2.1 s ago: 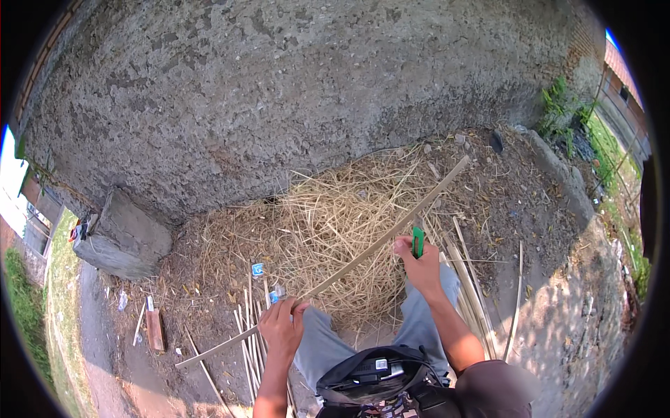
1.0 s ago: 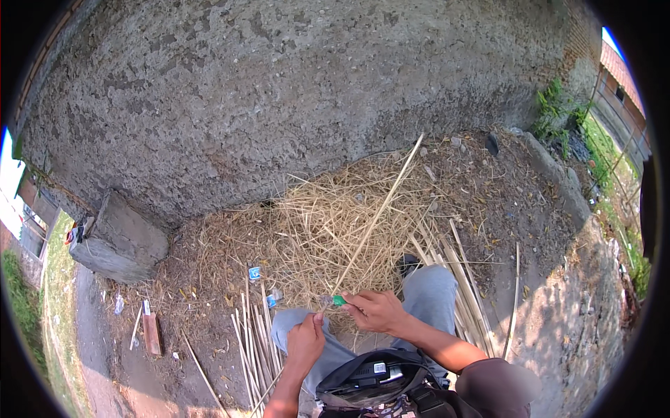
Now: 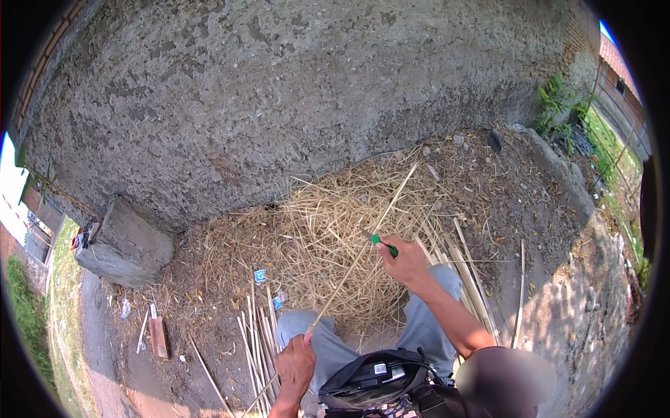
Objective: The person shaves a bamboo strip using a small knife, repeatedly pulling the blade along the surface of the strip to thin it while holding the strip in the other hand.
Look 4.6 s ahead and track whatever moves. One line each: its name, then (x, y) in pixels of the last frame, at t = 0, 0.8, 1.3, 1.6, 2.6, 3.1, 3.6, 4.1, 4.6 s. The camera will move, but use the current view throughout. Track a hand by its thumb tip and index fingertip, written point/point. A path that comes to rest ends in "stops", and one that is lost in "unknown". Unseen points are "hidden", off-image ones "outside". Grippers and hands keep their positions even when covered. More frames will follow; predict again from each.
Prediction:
long flat bamboo strip: (331, 300) (331, 296) (326, 309) (325, 309) (305, 298) (313, 305) (314, 311) (319, 298) (324, 291)
green utility knife: (382, 243) (395, 219) (408, 212) (392, 232) (400, 213) (384, 217) (396, 206) (364, 246) (346, 295)
left hand: (310, 335)/(303, 343) (295, 352)/(291, 359) (280, 374)/(281, 361) (281, 376)/(279, 375) (264, 374)/(264, 375) (266, 377)/(263, 376) (270, 384)/(263, 380) (274, 372)/(273, 370) (313, 327)/(312, 329)
right hand: (380, 246)/(383, 241) (394, 222)/(396, 217) (404, 218)/(407, 214) (392, 235)/(393, 228) (397, 213)/(399, 212) (382, 219)/(384, 217) (391, 210)/(393, 203) (364, 251)/(366, 243) (345, 302)/(345, 291)

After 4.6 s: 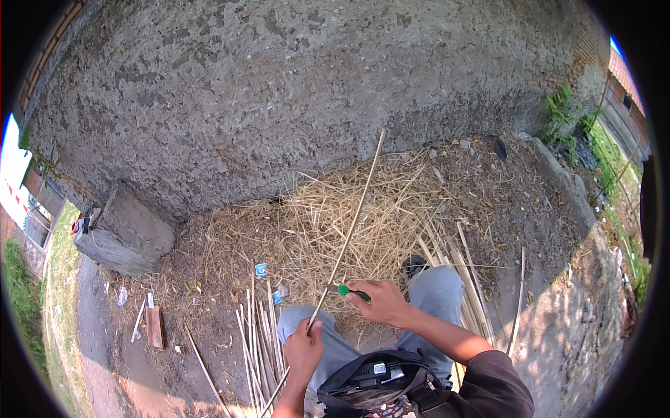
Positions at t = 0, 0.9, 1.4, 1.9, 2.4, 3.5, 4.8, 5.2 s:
long flat bamboo strip: (328, 287) (342, 276) (344, 267) (342, 263) (350, 280) (347, 300) (315, 294) (295, 268)
green utility knife: (351, 292) (352, 294) (353, 288) (353, 281) (386, 235) (403, 215) (366, 266) (368, 244)
left hand: (316, 323)/(314, 325) (325, 304)/(335, 318) (325, 311)/(334, 324) (325, 317)/(334, 331) (320, 334)/(328, 348) (301, 362)/(305, 373) (297, 316)/(286, 314) (290, 293)/(266, 284)
right hand: (349, 299)/(350, 288) (354, 297)/(354, 285) (354, 293)/(354, 282) (353, 290)/(354, 278) (377, 247)/(380, 235) (403, 217)/(404, 213) (366, 273)/(364, 257) (368, 250)/(368, 242)

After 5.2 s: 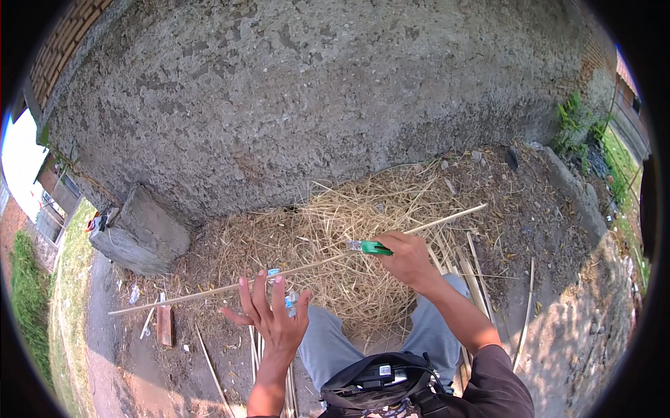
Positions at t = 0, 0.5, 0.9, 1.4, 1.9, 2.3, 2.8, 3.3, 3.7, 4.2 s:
long flat bamboo strip: (304, 269) (386, 117) (405, 134) (384, 216) (380, 229) (375, 230) (376, 238) (369, 236) (362, 235) (363, 226)
green utility knife: (373, 248) (384, 198) (404, 211) (366, 288) (385, 254) (370, 277) (391, 246) (385, 241) (383, 236) (379, 238)
left hand: (297, 290)/(275, 279) (352, 263)/(343, 251) (345, 267)/(354, 284) (340, 294)/(344, 312) (335, 311)/(338, 331) (325, 323)/(328, 339) (322, 330)/(323, 346) (319, 333)/(325, 350) (317, 330)/(319, 345) (316, 337)/(315, 346)
right hand: (373, 253)/(373, 246) (354, 195)/(360, 202) (391, 213)/(391, 208) (365, 291)/(366, 280) (376, 265)/(379, 257) (373, 270)/(376, 260) (389, 246)/(393, 237) (385, 239)/(386, 240) (378, 246)/(383, 236) (374, 243)/(378, 231)

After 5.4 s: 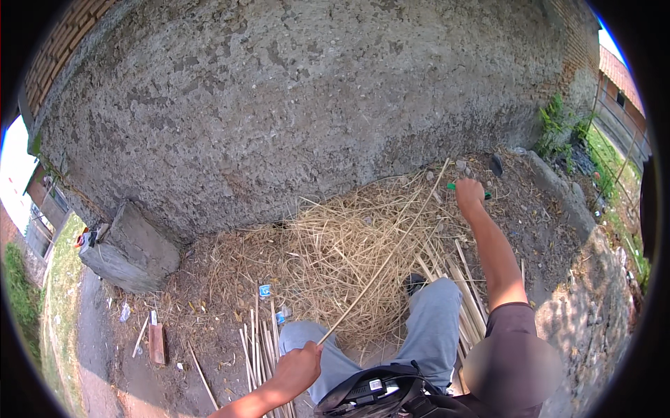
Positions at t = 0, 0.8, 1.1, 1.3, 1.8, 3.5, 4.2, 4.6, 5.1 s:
long flat bamboo strip: (375, 278) (333, 270) (337, 264) (345, 264) (353, 253) (350, 272) (330, 255) (349, 258) (365, 248)
green utility knife: (463, 190) (353, 287) (348, 295) (348, 292) (361, 286) (385, 213) (412, 222) (418, 232) (421, 234)
left hand: (319, 344)/(308, 353) (320, 318)/(329, 331) (339, 323)/(324, 334) (343, 324)/(329, 332) (345, 320)/(338, 324) (340, 324)/(331, 324) (281, 343)/(275, 340) (269, 310)/(265, 308) (345, 276)/(338, 259)
right hand: (461, 194)/(461, 195) (353, 290)/(356, 289) (354, 298)/(355, 296) (357, 292)/(359, 293) (372, 287)/(373, 286) (392, 214)/(394, 216) (397, 214)/(398, 226) (407, 218)/(403, 222) (410, 227)/(408, 234)

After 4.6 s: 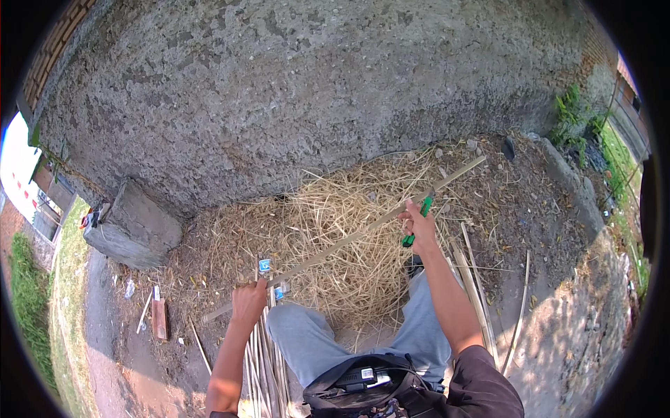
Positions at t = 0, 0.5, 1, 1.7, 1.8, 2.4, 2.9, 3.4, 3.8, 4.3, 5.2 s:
long flat bamboo strip: (345, 240) (363, 230) (353, 239) (356, 249) (356, 249) (364, 240) (364, 245) (358, 245) (352, 249) (349, 269) (354, 262)
green utility knife: (421, 215) (424, 218) (407, 228) (409, 229) (409, 229) (395, 230) (388, 233) (399, 230) (399, 227) (362, 274) (359, 285)
left hand: (263, 291)/(260, 289) (341, 259)/(334, 241) (332, 252)/(332, 248) (345, 261)/(338, 258) (345, 261)/(337, 257) (352, 253)/(346, 242) (345, 254)/(346, 251) (307, 242)/(302, 240) (336, 272)/(323, 272) (334, 296)/(338, 308) (337, 308)/(330, 314)
right hand: (410, 200)/(405, 204) (412, 210)/(410, 217) (395, 214)/(394, 222) (395, 216)/(394, 228) (395, 216)/(394, 229) (378, 225)/(377, 230) (371, 231)/(370, 236) (384, 223)/(381, 233) (387, 218)/(384, 229) (361, 279)/(365, 271) (359, 289)/(362, 281)

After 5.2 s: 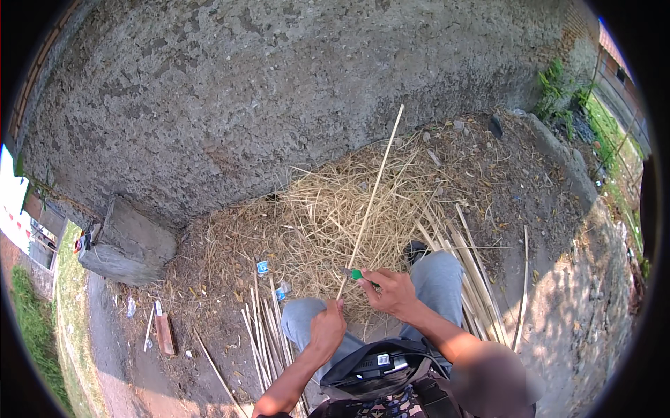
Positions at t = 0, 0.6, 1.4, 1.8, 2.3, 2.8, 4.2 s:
long flat bamboo strip: (354, 255) (334, 264) (339, 247) (341, 250) (345, 271) (325, 266) (315, 279)
green utility knife: (362, 278) (400, 222) (350, 280) (349, 285) (359, 267) (338, 266) (356, 263)
left hand: (342, 304)/(336, 310) (322, 317)/(317, 324) (319, 303)/(327, 312) (320, 305)/(326, 316) (321, 323)/(328, 339) (300, 327)/(304, 347) (305, 329)/(318, 335)
right hand: (362, 282)/(365, 274) (398, 225)/(403, 221) (348, 287)/(352, 279) (348, 292)/(352, 283) (359, 273)/(363, 264) (338, 274)/(340, 262) (354, 266)/(361, 262)

